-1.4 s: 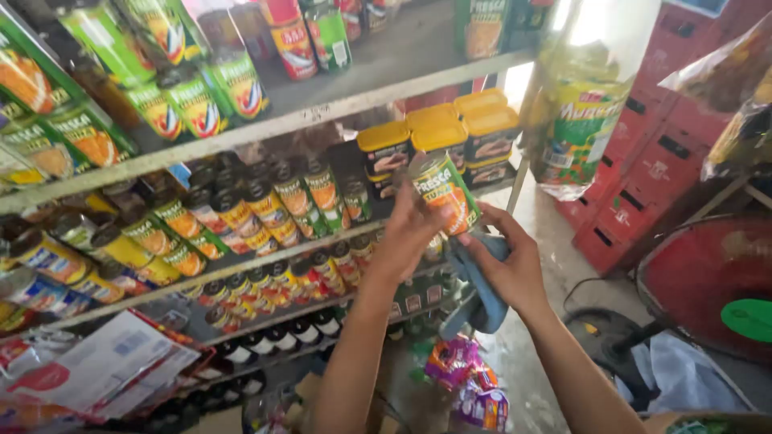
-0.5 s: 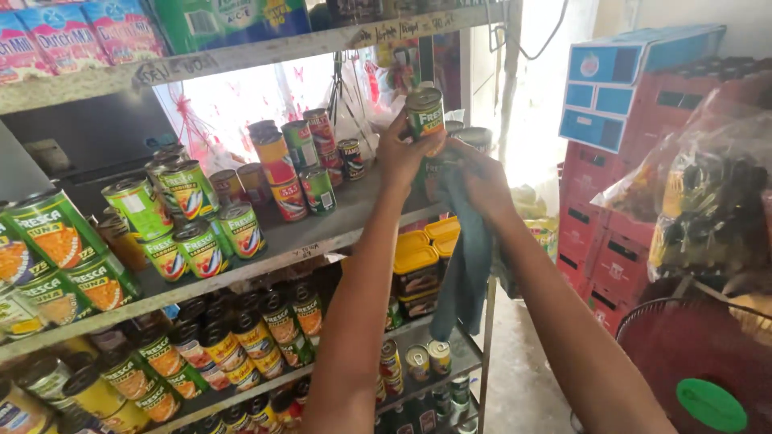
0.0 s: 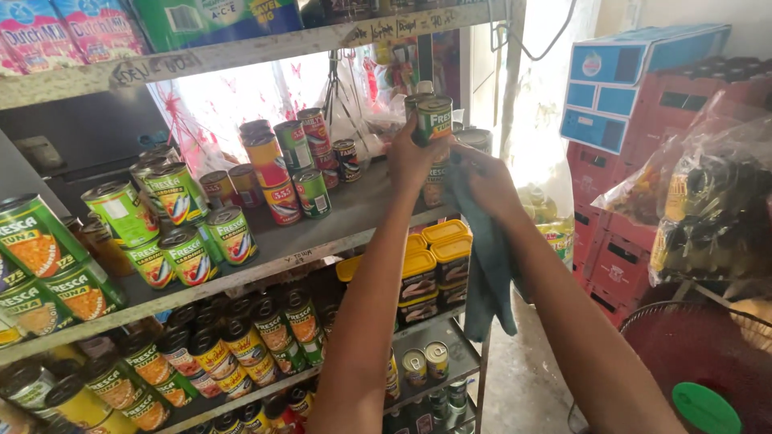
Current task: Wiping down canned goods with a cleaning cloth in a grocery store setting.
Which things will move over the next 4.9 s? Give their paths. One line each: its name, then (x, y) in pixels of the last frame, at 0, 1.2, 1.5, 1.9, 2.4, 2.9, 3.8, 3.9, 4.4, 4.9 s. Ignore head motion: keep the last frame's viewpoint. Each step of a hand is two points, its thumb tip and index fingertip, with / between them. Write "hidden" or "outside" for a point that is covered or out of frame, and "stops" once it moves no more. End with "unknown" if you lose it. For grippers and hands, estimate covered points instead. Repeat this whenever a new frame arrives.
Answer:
green Fresca tuna can: (434, 124) (442, 119) (450, 117) (446, 119) (446, 125) (455, 139) stops
blue cleaning cloth: (486, 253) (492, 269) (488, 268) (491, 273) (489, 269) (491, 277) (469, 342) (453, 353) (354, 406) outside
left hand: (451, 139)/(428, 112) (455, 143)/(424, 133) (462, 142)/(426, 133) (453, 146)/(434, 136) (449, 171)/(430, 144) (447, 176)/(418, 152) (434, 288)/(421, 272) (412, 287)/(402, 276) (322, 365)/(310, 345) (341, 380)/(341, 359)
right hand: (466, 166)/(456, 142) (448, 184)/(465, 170) (440, 188)/(467, 166) (445, 190)/(462, 190) (442, 195)/(462, 186) (450, 194)/(468, 175) (438, 252)/(433, 255) (414, 296)/(410, 272) (352, 319)/(346, 308) (375, 354)/(372, 344)

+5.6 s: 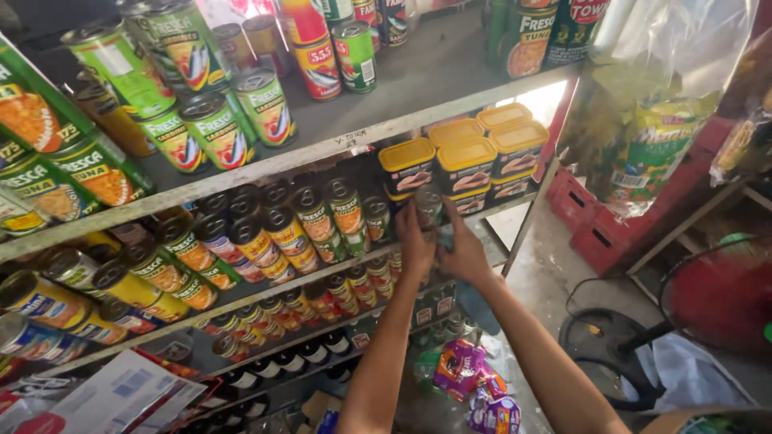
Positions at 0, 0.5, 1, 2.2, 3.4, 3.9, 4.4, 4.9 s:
blue cleaning cloth: (473, 295) (459, 271) (448, 333) (418, 390) (418, 354) (401, 378) (402, 400) (424, 368)
green Fresca tuna can: (428, 207) (423, 201) (413, 288) (398, 336) (407, 359) (397, 359) (384, 350) (390, 358)
left hand: (431, 231)/(410, 196) (434, 212)/(410, 191) (387, 276)/(418, 272) (369, 324)/(389, 310) (376, 330)/(395, 316) (383, 331)/(383, 308) (358, 335)/(369, 314) (376, 341)/(393, 316)
right hand: (440, 246)/(447, 195) (449, 248)/(446, 201) (429, 318)/(426, 303) (404, 379)/(398, 359) (399, 322)/(405, 312) (403, 340)/(384, 318) (395, 364)/(384, 327) (425, 303)/(413, 304)

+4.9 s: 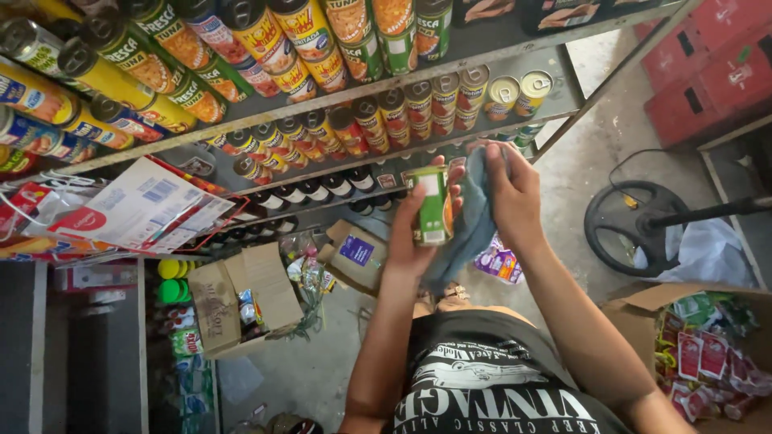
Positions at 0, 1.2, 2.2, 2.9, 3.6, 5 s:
blue cleaning cloth: (468, 223) (466, 227) (449, 233) (469, 244) (465, 234) (449, 225)
green Fresca tuna can: (429, 206) (424, 212) (435, 195) (455, 199) (449, 200) (426, 183)
left hand: (418, 185)/(440, 161) (417, 195)/(430, 164) (428, 194)/(428, 164) (452, 199)/(433, 164) (477, 216)/(427, 168) (402, 183)/(410, 153)
right hand: (489, 150)/(472, 149) (482, 241)/(469, 215) (434, 199)/(479, 128) (477, 184)/(446, 182) (481, 182)/(450, 179) (435, 246)/(427, 214)

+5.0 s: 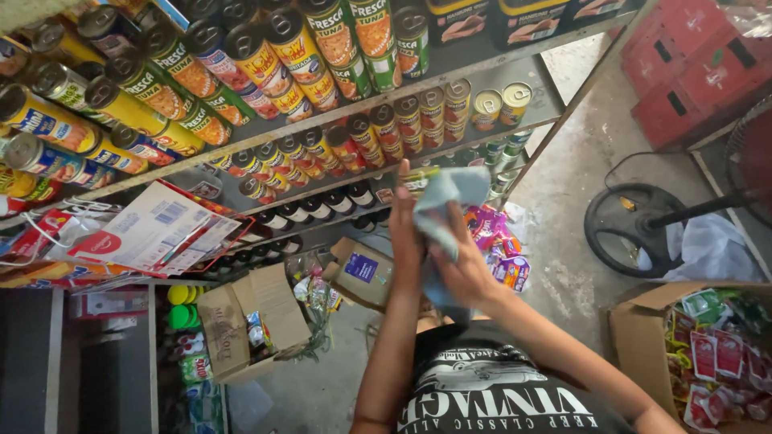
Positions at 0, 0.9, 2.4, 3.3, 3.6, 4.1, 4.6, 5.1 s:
blue cleaning cloth: (446, 229) (444, 222) (439, 244) (432, 244) (448, 243) (488, 228) (465, 243) (472, 230)
green Fresca tuna can: (421, 190) (420, 201) (411, 201) (387, 193) (400, 203) stops
left hand: (398, 191)/(405, 164) (399, 189)/(399, 157) (379, 187)/(385, 161) (362, 183)/(376, 169) (364, 189)/(396, 179) (372, 190)/(395, 183) stops
right hand: (434, 249)/(425, 220) (454, 219)/(433, 196) (442, 218)/(430, 192) (446, 249)/(429, 204) (454, 217)/(444, 206) (544, 163)/(525, 170) (488, 180)/(459, 196) (502, 170)/(480, 176)

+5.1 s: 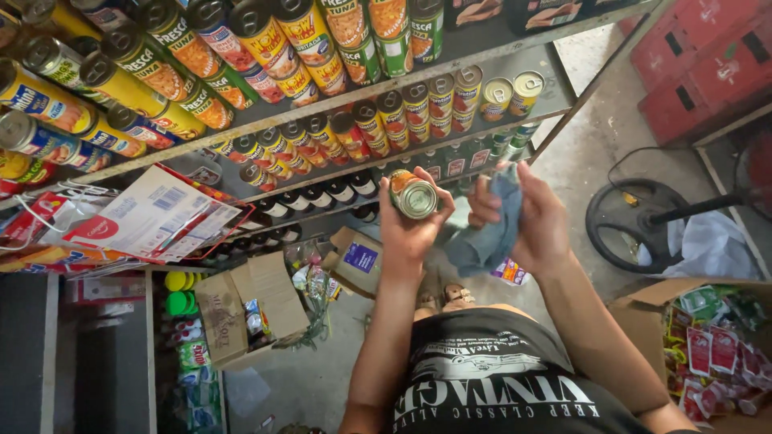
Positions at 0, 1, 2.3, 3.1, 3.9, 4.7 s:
blue cleaning cloth: (487, 229) (456, 250) (442, 256) (436, 251) (433, 250) (464, 225)
green Fresca tuna can: (414, 195) (419, 192) (422, 195) (413, 182) (421, 178) (405, 179)
left hand: (382, 178)/(405, 173) (439, 215)/(396, 169) (389, 188)/(424, 178) (427, 200)/(397, 159) (387, 164)/(423, 159) (426, 177)/(398, 145)
right hand: (522, 168)/(499, 173) (445, 208)/(436, 200) (432, 222)/(428, 214) (428, 220)/(421, 209) (430, 210)/(424, 201) (478, 177)/(473, 169)

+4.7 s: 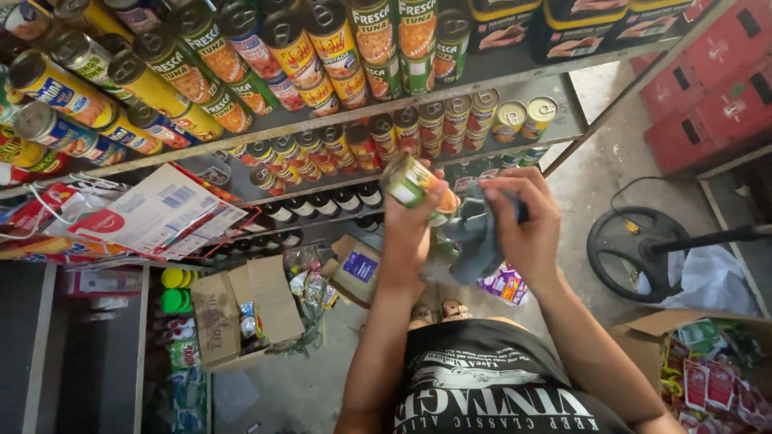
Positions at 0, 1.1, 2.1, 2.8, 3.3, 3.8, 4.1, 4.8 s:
blue cleaning cloth: (475, 239) (452, 260) (464, 249) (442, 256) (440, 266) (445, 270) (441, 269) (438, 270)
green Fresca tuna can: (419, 189) (432, 195) (434, 203) (427, 206) (422, 207) (417, 208) (419, 211) (425, 211)
left hand: (439, 189)/(413, 155) (448, 199)/(440, 171) (450, 203)/(447, 180) (447, 207)/(437, 185) (439, 212)/(428, 185) (437, 211)/(424, 186) (443, 216)/(426, 188) (444, 219)/(429, 189)
right hand: (491, 192)/(487, 184) (441, 222)/(440, 208) (450, 207)/(449, 195) (435, 233)/(432, 222) (441, 233)/(425, 228) (444, 225)/(430, 220) (446, 231)/(430, 227) (435, 239)/(427, 230)

